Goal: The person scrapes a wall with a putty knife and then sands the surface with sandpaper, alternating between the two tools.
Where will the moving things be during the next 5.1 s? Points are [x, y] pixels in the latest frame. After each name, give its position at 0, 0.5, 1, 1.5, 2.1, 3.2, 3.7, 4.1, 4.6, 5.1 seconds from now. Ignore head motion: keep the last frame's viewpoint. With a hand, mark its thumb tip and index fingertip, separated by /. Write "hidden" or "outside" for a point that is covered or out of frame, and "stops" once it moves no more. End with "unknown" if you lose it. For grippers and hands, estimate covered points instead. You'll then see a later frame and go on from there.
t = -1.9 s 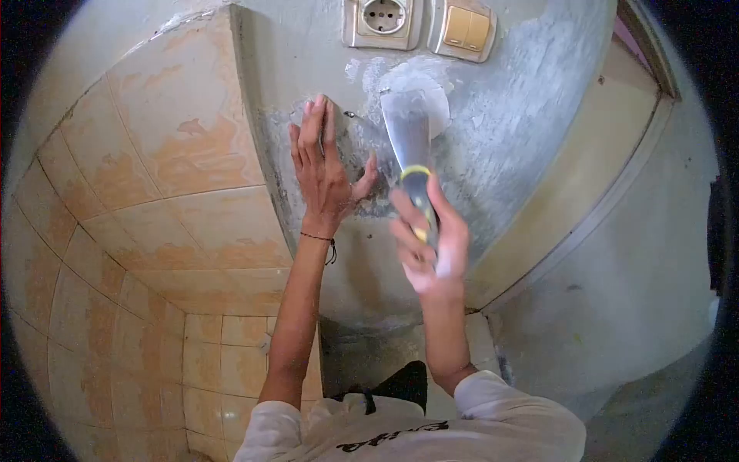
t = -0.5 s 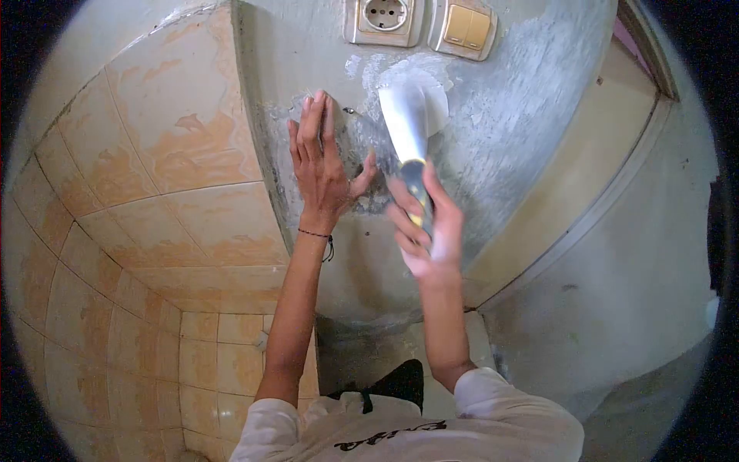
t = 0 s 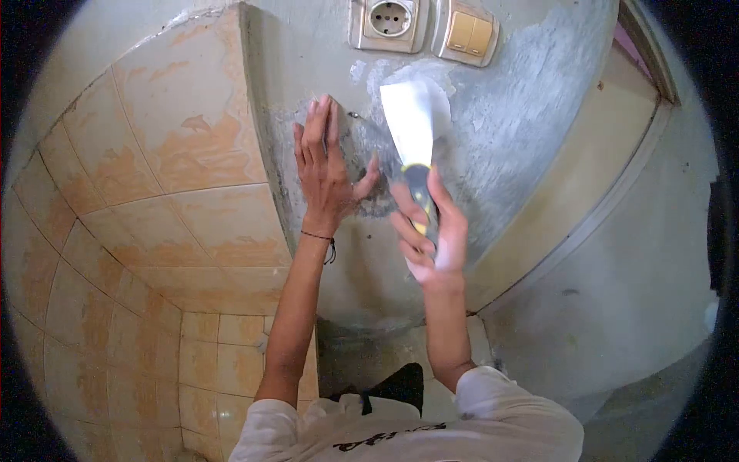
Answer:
putty knife with gray and yellow handle: [416, 162] [425, 182] [417, 166] [416, 187] [414, 172] [417, 201] [406, 154] [401, 157] [454, 199] [435, 246]
right hand: [437, 168]/[412, 156] [444, 185]/[425, 192] [439, 168]/[415, 151] [442, 194]/[416, 205] [438, 181]/[403, 174] [427, 219]/[397, 228] [411, 165]/[389, 183] [412, 170]/[388, 193] [460, 210]/[434, 214] [451, 261]/[435, 244]

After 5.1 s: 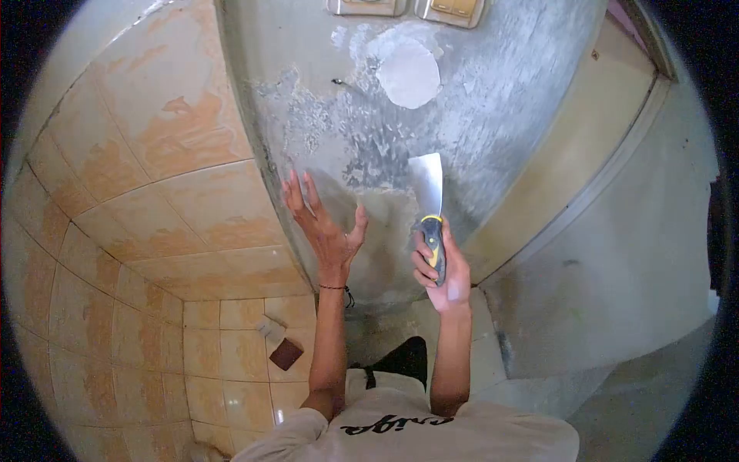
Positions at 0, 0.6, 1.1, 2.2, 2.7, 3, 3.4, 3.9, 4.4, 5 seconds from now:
putty knife with gray and yellow handle: [431, 214] [425, 205] [400, 180] [397, 138] [411, 152] [414, 150] [409, 147] [422, 126] [427, 129] [442, 128]
right hand: [448, 229]/[431, 212] [446, 218]/[423, 190] [422, 189]/[400, 160] [418, 143]/[394, 129] [426, 159]/[407, 139] [433, 159]/[414, 139] [428, 153]/[409, 134] [444, 132]/[426, 113] [453, 134]/[427, 113] [469, 131]/[438, 108]

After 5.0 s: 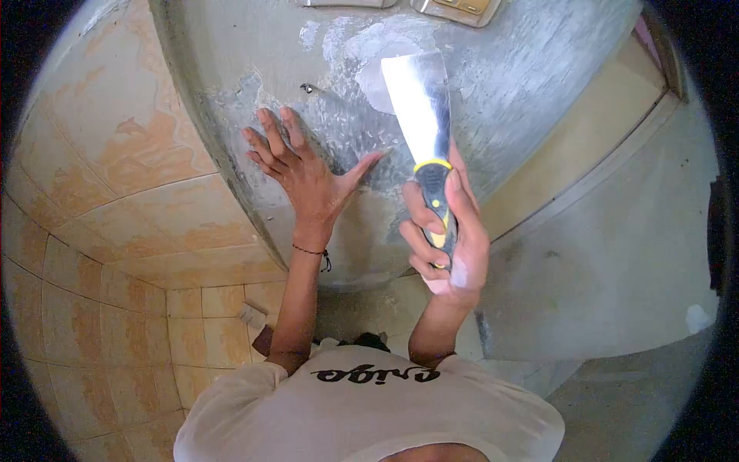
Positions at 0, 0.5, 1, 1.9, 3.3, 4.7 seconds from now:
putty knife with gray and yellow handle: [431, 157] [396, 153] [392, 159] [360, 168] [375, 161] [365, 151]
right hand: [463, 169]/[428, 127] [424, 166]/[393, 129] [417, 180]/[390, 139] [381, 179]/[350, 158] [398, 172]/[377, 141] [390, 162]/[362, 133]

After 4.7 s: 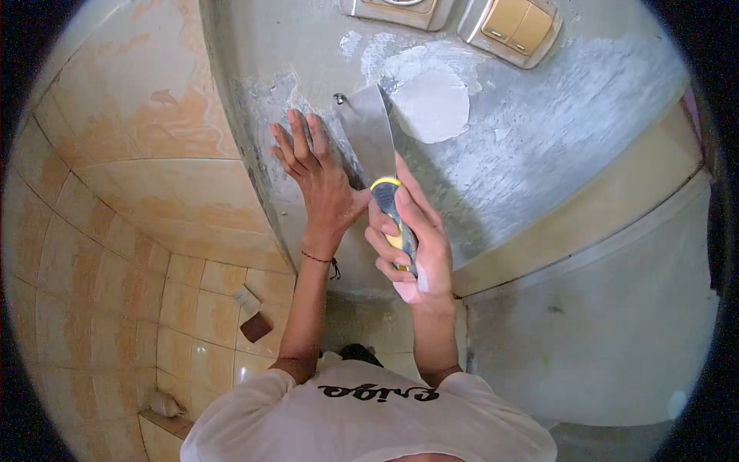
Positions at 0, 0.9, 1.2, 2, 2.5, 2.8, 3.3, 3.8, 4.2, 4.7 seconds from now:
putty knife with gray and yellow handle: [385, 174] [383, 194] [395, 181] [396, 191] [390, 185] [373, 189] [378, 187] [367, 189] stops
right hand: [405, 191]/[387, 154] [388, 222]/[387, 220] [396, 210]/[391, 227] [397, 207]/[393, 231] [388, 205]/[384, 222] [369, 207]/[369, 228] [376, 205]/[368, 227] [367, 208]/[361, 232] [366, 207]/[356, 231] [370, 212]/[352, 236]

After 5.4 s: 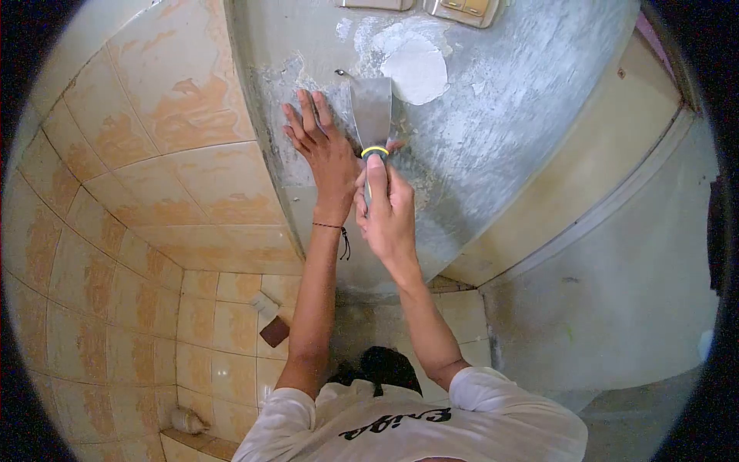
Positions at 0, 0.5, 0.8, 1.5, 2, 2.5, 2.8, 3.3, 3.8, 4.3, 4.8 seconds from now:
left hand: [391, 137]/[314, 94] [391, 137]/[314, 94] [394, 139]/[315, 94] [394, 140]/[316, 94] [389, 137]/[314, 94] [395, 139]/[314, 94] [382, 137]/[312, 93] [364, 129]/[317, 94] [343, 132]/[318, 95] [344, 135]/[317, 96] [369, 132]/[316, 93]
right hand: [377, 156]/[361, 186] [375, 155]/[359, 184] [380, 156]/[363, 184] [374, 157]/[360, 184] [372, 157]/[359, 182] [383, 156]/[367, 163] [388, 161]/[399, 127] [374, 153]/[393, 120] [371, 141]/[393, 109] [369, 143]/[391, 110] [372, 153]/[393, 119]

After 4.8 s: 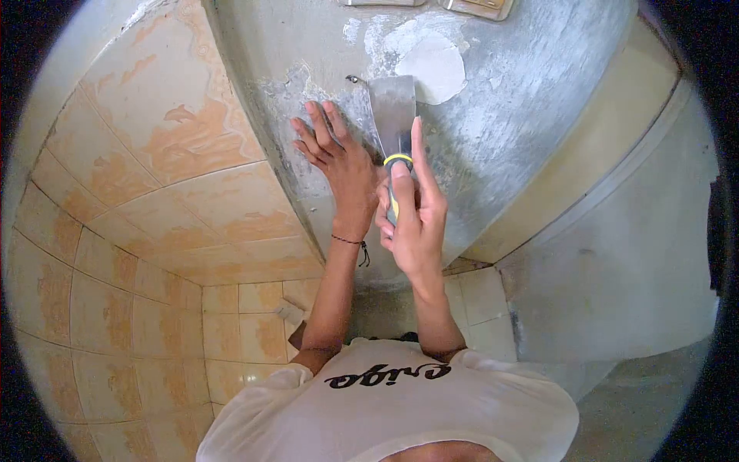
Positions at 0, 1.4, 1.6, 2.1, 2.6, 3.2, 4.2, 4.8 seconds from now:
left hand: [385, 136]/[325, 103] [399, 141]/[327, 101] [394, 139]/[324, 104] [407, 151]/[328, 105] unknown
right hand: [401, 168]/[415, 125] [400, 169]/[419, 128] [401, 165]/[421, 121] [412, 170]/[431, 128] [405, 161]/[421, 116] [426, 161]/[401, 137] [431, 158]/[404, 134] [424, 165]/[395, 156]

